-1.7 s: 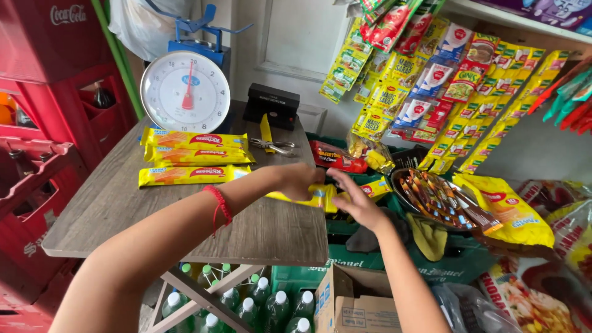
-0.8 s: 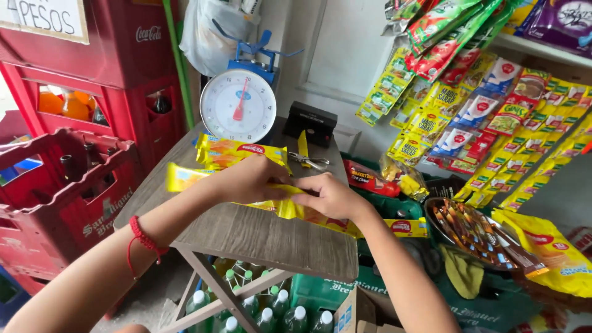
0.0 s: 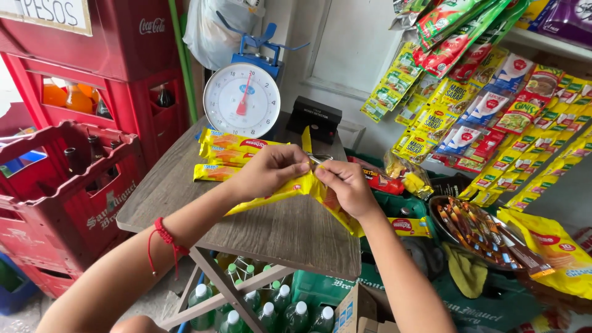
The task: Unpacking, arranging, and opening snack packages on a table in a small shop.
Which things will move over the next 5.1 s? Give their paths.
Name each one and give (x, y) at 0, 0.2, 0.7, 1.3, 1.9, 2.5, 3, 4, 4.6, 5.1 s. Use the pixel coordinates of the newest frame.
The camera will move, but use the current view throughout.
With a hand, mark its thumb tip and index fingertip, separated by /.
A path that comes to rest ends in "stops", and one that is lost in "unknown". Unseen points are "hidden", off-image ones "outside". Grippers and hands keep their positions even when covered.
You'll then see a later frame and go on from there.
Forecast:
yellow Richeese wafer packet: (264, 195) (253, 199) (232, 188) (247, 178) (284, 201) stops
yellow Richeese wafer packet: (337, 207) (342, 218) (332, 206) (348, 199) (282, 230) (265, 180) (260, 191) (233, 169) (276, 169) (276, 169)
yellow Richeese wafer packet: (400, 228) (405, 231) (403, 230) (400, 229) (364, 218) (348, 219) (327, 209) (346, 214) (364, 176) (269, 162)
left hand: (310, 172)/(310, 175) (311, 188)/(306, 186) (298, 186)/(295, 174) (288, 172)/(289, 163) (346, 212)/(322, 208) (313, 202)/(323, 192) (308, 185)/(300, 197) (298, 182)/(294, 177) (348, 201)/(347, 175) (199, 135)/(238, 129)
right hand: (316, 171)/(314, 186) (310, 196)/(310, 197) (297, 188)/(302, 187) (329, 169)/(331, 183) (216, 249)/(226, 236) (323, 201)/(321, 187) (311, 189)/(317, 206) (319, 208)/(330, 203) (363, 146)/(357, 131) (325, 211)/(327, 204)

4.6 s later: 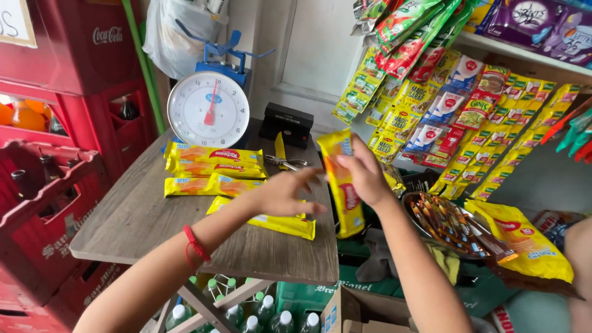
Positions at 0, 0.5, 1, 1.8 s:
yellow Richeese wafer packet: (341, 183) (244, 176) (223, 209) (243, 237)
yellow Richeese wafer packet: hidden (345, 232) (313, 225) (317, 246)
left hand: (326, 209)/(325, 183) (166, 154)/(209, 144) (280, 217)/(283, 209) (297, 223)/(288, 235)
right hand: (337, 153)/(331, 138) (305, 221)/(306, 214) (280, 234)/(281, 227) (305, 222)/(301, 237)

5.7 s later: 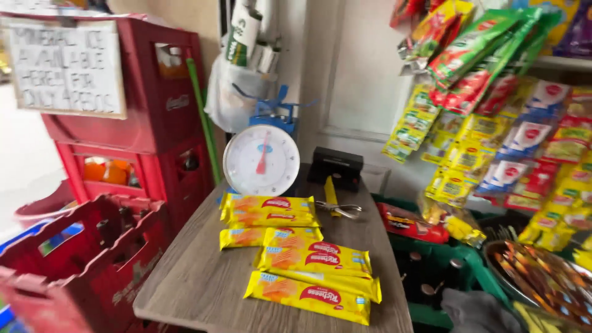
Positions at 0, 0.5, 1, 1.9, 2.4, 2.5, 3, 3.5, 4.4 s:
metal hole punch: (340, 210) (340, 210) (340, 210) (405, 202) (391, 267) (391, 271) (391, 271) (389, 276) (385, 278)
yellow Richeese wafer packet: (314, 258) (314, 258) (314, 258) (325, 257) (308, 215) (310, 213) (318, 208) stops

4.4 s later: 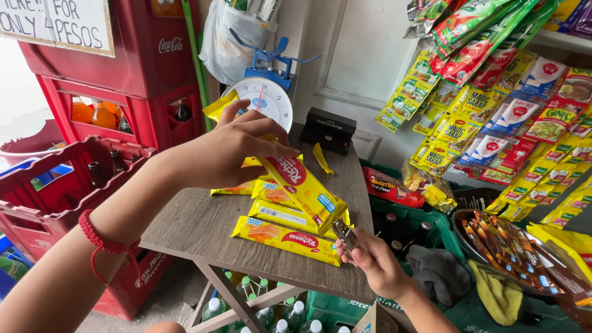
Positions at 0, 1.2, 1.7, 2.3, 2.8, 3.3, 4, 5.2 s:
metal hole punch: (346, 237) (370, 228) (353, 233) (363, 217) (365, 250) (362, 264) stops
yellow Richeese wafer packet: (287, 240) (287, 240) (292, 234) (279, 238) (271, 224) (256, 212) (238, 201) (234, 192)
yellow Richeese wafer packet: (279, 164) (182, 208) (170, 218) stops
left hand: (269, 173)/(295, 158) (200, 226)/(208, 187) (319, 254)/(334, 231) (307, 242)/(344, 229) (289, 247)/(337, 234) (309, 242)/(339, 234) (311, 241)/(325, 241) (308, 236)/(336, 234)
right hand: (354, 251)/(337, 250) (371, 239)/(371, 225) (345, 253)/(355, 232) (348, 234)/(344, 232) (354, 269)/(349, 267) (358, 283)/(358, 273) (359, 279)/(360, 279) (357, 273)/(360, 274)

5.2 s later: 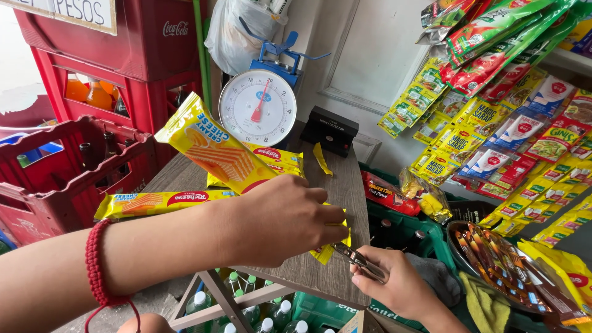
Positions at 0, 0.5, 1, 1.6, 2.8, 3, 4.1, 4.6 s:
metal hole punch: (359, 262) (350, 252) (366, 248) (391, 251) (384, 263) (383, 263) (376, 264) (347, 264)
yellow Richeese wafer packet: (299, 216) (299, 216) (299, 216) (299, 218) (303, 221) (302, 219) (292, 217) (283, 215)
yellow Richeese wafer packet: (250, 179) (255, 175) (168, 188) (181, 187) stops
left hand: (309, 234)/(337, 233) (307, 224)/(356, 217) (200, 195)/(234, 173) (315, 234)/(325, 217) (326, 215)/(331, 222) (323, 214)/(328, 221) (315, 209)/(323, 210) (303, 218)/(302, 213)
right hand: (352, 275)/(356, 276) (339, 270)/(349, 265) (363, 263)/(365, 242) (389, 262)/(388, 247) (375, 279)/(368, 259) (375, 280)/(367, 260) (365, 277)/(362, 266) (344, 274)/(350, 272)

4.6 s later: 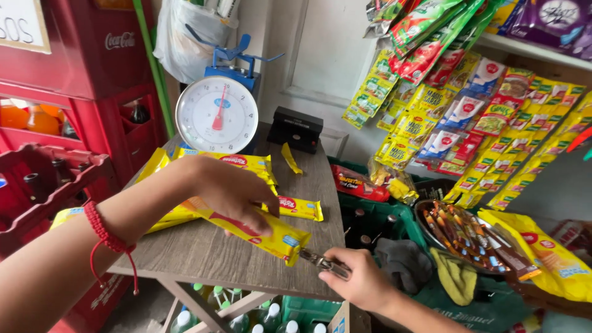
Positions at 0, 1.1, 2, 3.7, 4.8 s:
metal hole punch: (324, 264) (321, 254) (340, 250) (356, 254) (325, 247)
yellow Richeese wafer packet: (250, 227) (244, 234) (244, 234) (307, 215) (295, 212)
left hand: (269, 228)/(270, 221) (357, 295)/(363, 261) (341, 279)/(348, 245) (379, 298)/(364, 286) (264, 209)/(290, 218)
right hand: (322, 274)/(328, 271) (350, 272)/(355, 268) (338, 271)/(349, 264) (346, 270)/(358, 282) (315, 265)/(330, 271)

